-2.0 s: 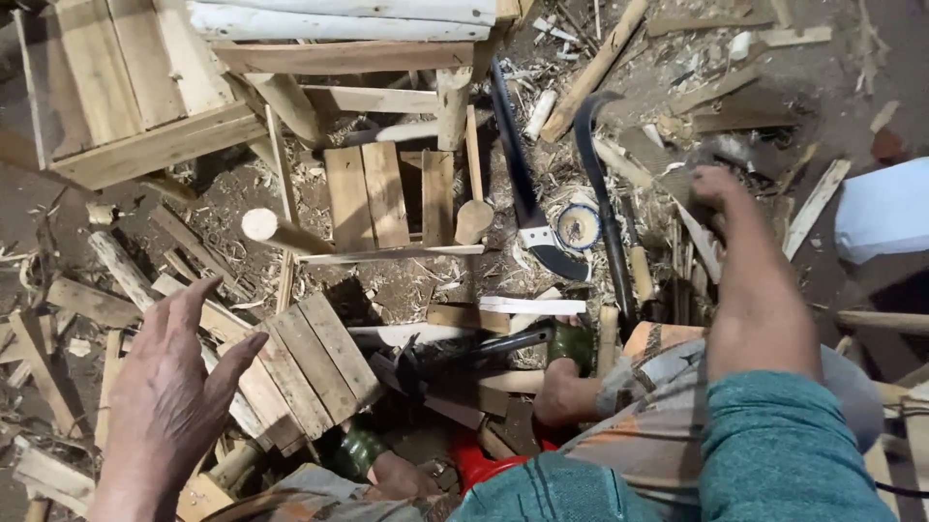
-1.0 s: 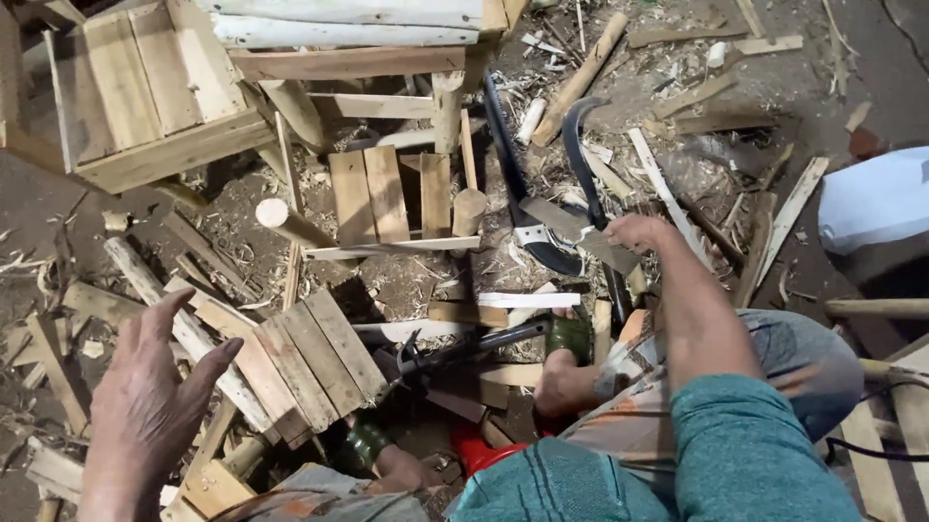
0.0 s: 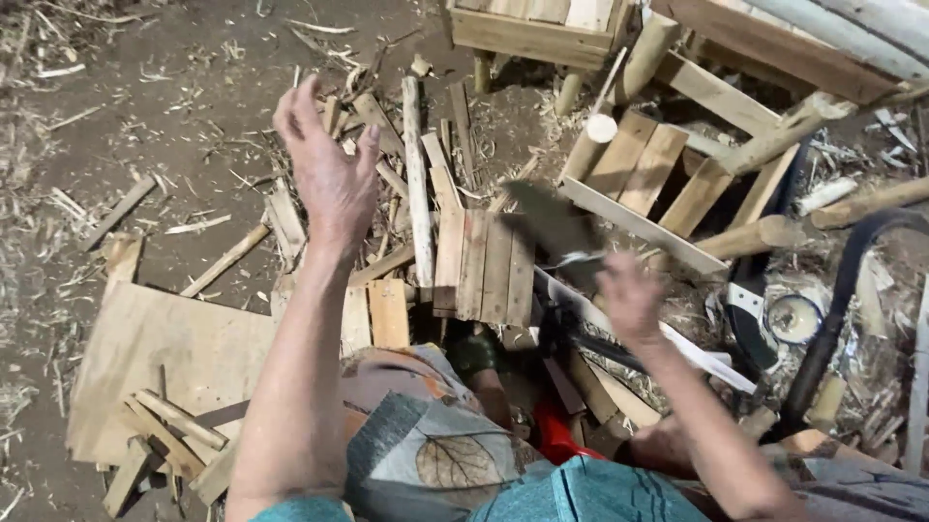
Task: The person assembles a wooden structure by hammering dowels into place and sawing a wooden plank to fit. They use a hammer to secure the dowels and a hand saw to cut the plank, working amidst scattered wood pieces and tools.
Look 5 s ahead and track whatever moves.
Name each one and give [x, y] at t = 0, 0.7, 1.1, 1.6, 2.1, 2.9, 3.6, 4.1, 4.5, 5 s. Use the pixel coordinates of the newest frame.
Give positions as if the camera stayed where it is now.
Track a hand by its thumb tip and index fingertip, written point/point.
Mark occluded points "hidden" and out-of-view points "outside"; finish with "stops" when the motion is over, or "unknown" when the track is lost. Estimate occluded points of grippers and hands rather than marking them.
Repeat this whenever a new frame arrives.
cleaver with wooden handle: [563, 246] [553, 263] [552, 274] [552, 268] [548, 265] [558, 279] [557, 272] [548, 264] stops
narrow tan wooden slat: [347, 188] [347, 188] [363, 170] [376, 143] [387, 93] [598, 260] [571, 242] [641, 343] [620, 327] [643, 297]
left hand: [372, 130]/[322, 82] [377, 222]/[376, 223] [358, 209]/[342, 186] [379, 180]/[374, 171] [373, 88]/[374, 87] [537, 214]/[537, 206] [525, 211]/[517, 206] [613, 334]/[601, 326] [580, 328]/[573, 311] [599, 328]/[598, 326]
right hand: [615, 278]/[612, 272] [561, 289]/[561, 263] [561, 291]/[559, 269] [559, 289]/[558, 267] [566, 292]/[563, 269] [608, 291]/[598, 284] [582, 295]/[572, 290] [619, 317]/[596, 290] [589, 289]/[583, 292] [623, 270]/[596, 278]

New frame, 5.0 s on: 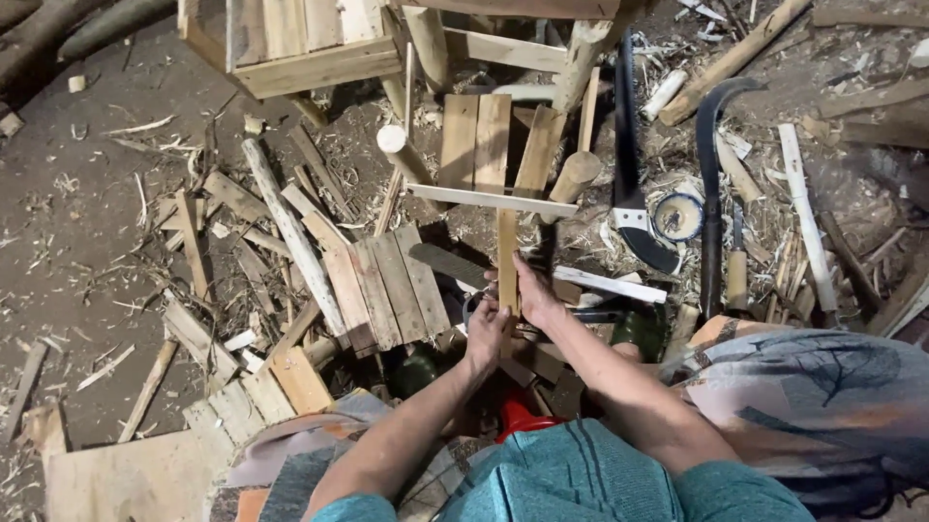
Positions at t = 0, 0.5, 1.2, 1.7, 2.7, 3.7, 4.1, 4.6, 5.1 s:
cleaver with wooden handle: [459, 268] [459, 268] [459, 268] [459, 268] [459, 268] [459, 268] [459, 268] [483, 274] [495, 280]
narrow tan wooden slat: [507, 276] [505, 250] [521, 176] [527, 167] [530, 159] [527, 162] [535, 173] [470, 252] [356, 265]
left hand: [510, 308]/[511, 307] [499, 297]/[499, 297] [512, 228]/[509, 225] [518, 216]/[517, 209] [508, 202]/[509, 204] [521, 199]/[517, 201] [515, 209]/[512, 213] [439, 282]/[437, 285] [331, 290]/[323, 291]
right hand: [511, 246]/[495, 262] [516, 242]/[519, 255] [531, 256]/[521, 251] [554, 251]/[547, 255] [540, 257]/[545, 262] [541, 261]/[547, 264] [543, 264]/[549, 265] [509, 292]/[513, 272] [534, 280]/[539, 275]

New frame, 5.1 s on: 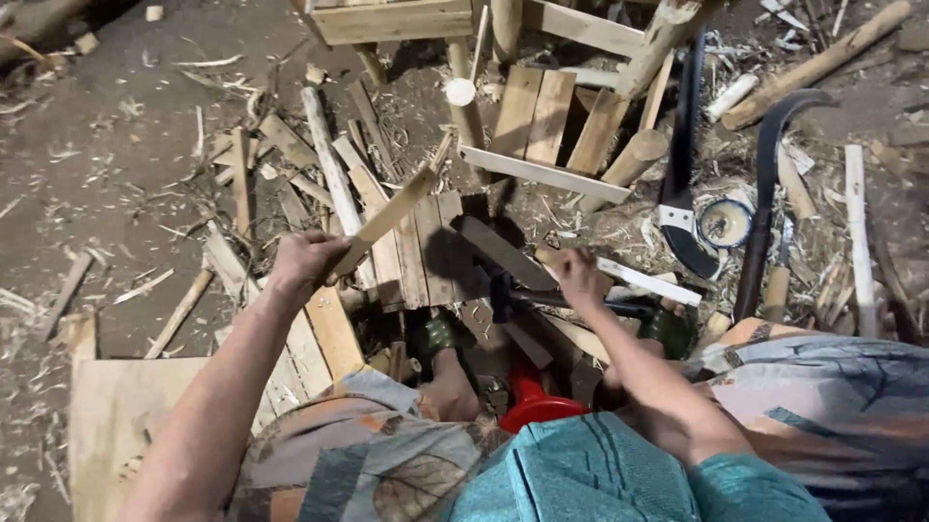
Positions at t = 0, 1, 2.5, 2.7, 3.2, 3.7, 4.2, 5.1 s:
narrow tan wooden slat: [380, 223] [384, 177] [394, 170] [395, 170] [397, 169] [406, 172] [405, 165] [412, 162]
hand saw with black and silver handle: [678, 197] [678, 197] [756, 238] [813, 265] [523, 262] [464, 247] [465, 249] [444, 238]
left hand: [352, 244]/[344, 245] [373, 226]/[374, 233] [392, 204]/[392, 208] [392, 204]/[391, 207] [391, 209]/[393, 205] [394, 212]/[397, 207] [395, 219]/[390, 210] [397, 225]/[398, 219]
right hand: [553, 267]/[559, 262] [726, 243]/[752, 232] [723, 307]/[713, 315] [762, 315]/[749, 324] [538, 304]/[539, 278] [486, 288]/[495, 271] [487, 292]/[492, 271] [479, 281]/[483, 263]

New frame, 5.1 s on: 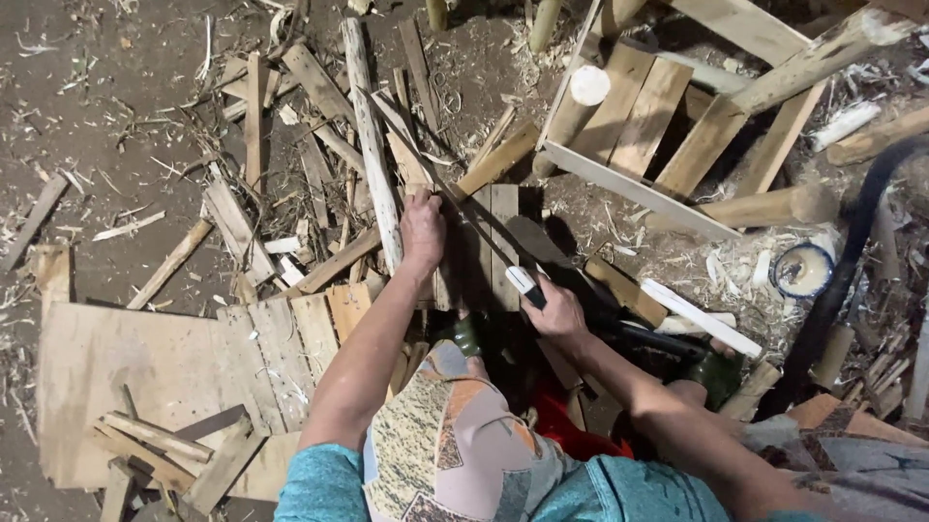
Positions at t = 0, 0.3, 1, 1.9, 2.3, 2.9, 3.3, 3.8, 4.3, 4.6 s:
hand saw with black and silver handle: [493, 246] [497, 249] [503, 243] [510, 239] [514, 242] [508, 241] [510, 236] [509, 237] [511, 231] [507, 228]
long pale wooden plank: [409, 168] [409, 168] [409, 168] [426, 199] [419, 171] [350, 134] [372, 220] [380, 236] [384, 220] [374, 224]
left hand: [438, 217]/[440, 210] [443, 219]/[443, 211] [399, 169]/[400, 167] [410, 161]/[401, 153] [417, 149]/[404, 149] [332, 95]/[322, 88] [444, 189]/[456, 178] [443, 211]/[452, 203] [436, 214]/[450, 205] [425, 205]/[436, 197]
right hand: [522, 302]/[529, 282] [524, 301]/[533, 283] [523, 297]/[530, 282] [519, 290]/[528, 286] [520, 291]/[532, 286] [522, 298]/[531, 301] [524, 300]/[533, 300] [524, 296]/[535, 285] [528, 285]/[538, 285] [524, 283]/[536, 290]

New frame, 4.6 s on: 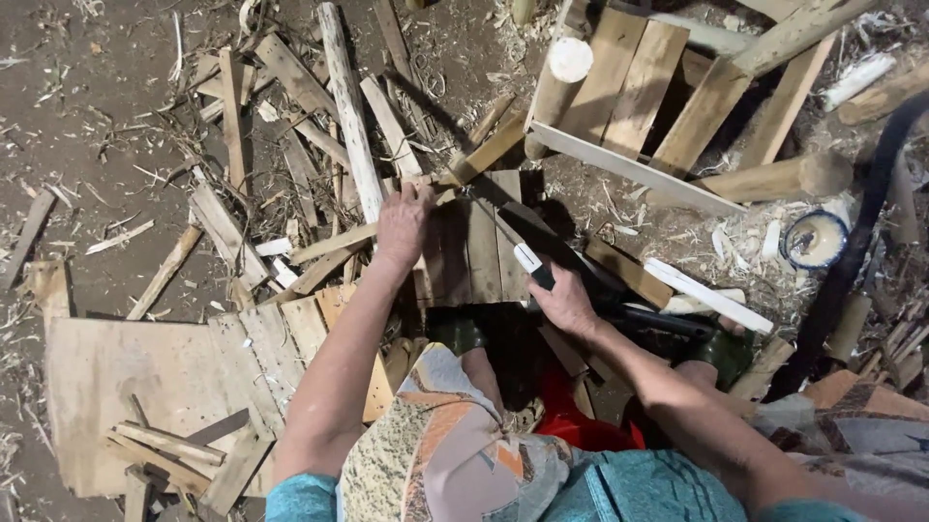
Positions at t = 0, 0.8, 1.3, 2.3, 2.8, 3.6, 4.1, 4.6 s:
narrow tan wooden slat: [489, 152] [489, 152] [489, 152] [489, 171] [493, 163] [494, 163] [491, 172] [496, 172]
long pale wooden plank: [366, 233] [351, 242] [375, 251] [371, 251] [374, 248] stops
left hand: [416, 208]/[427, 199] [452, 192]/[420, 180] [459, 225]/[438, 209] [423, 201]/[416, 192] [442, 196]/[437, 174] [440, 198]/[438, 186] [433, 198]/[434, 190] [433, 197]/[437, 199]

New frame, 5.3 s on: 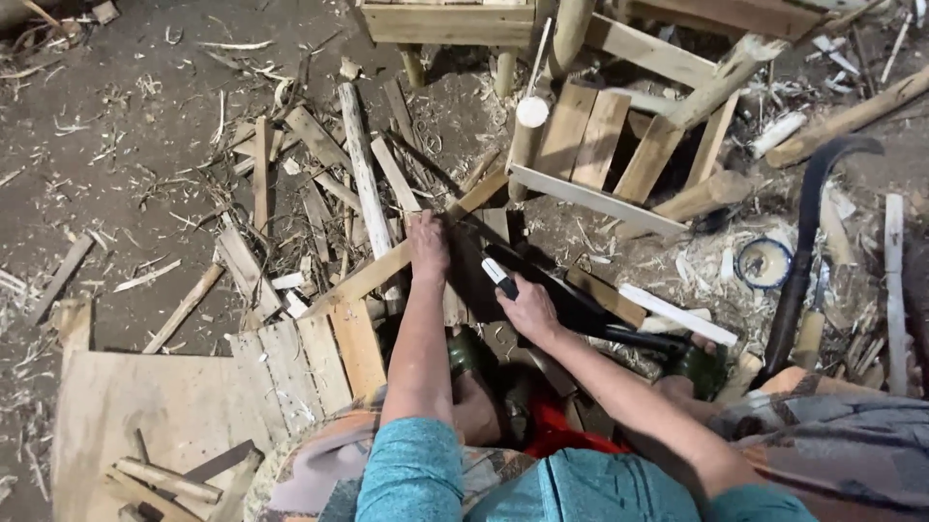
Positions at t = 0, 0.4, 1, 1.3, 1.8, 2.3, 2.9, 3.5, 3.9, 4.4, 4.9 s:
hand saw with black and silver handle: [472, 241] [471, 234] [507, 248] [495, 245] [502, 259] [511, 278] [514, 285] [516, 270] [519, 287] [506, 275] [486, 251]
right hand: [497, 294]/[503, 287] [494, 288]/[502, 288] [524, 297]/[536, 296] [511, 300]/[518, 290] [521, 311]/[535, 297] [533, 333]/[543, 315] [538, 340]/[546, 327] [534, 322]/[551, 330] [539, 343]/[555, 346] [524, 327]/[539, 330] [512, 300]/[523, 304]

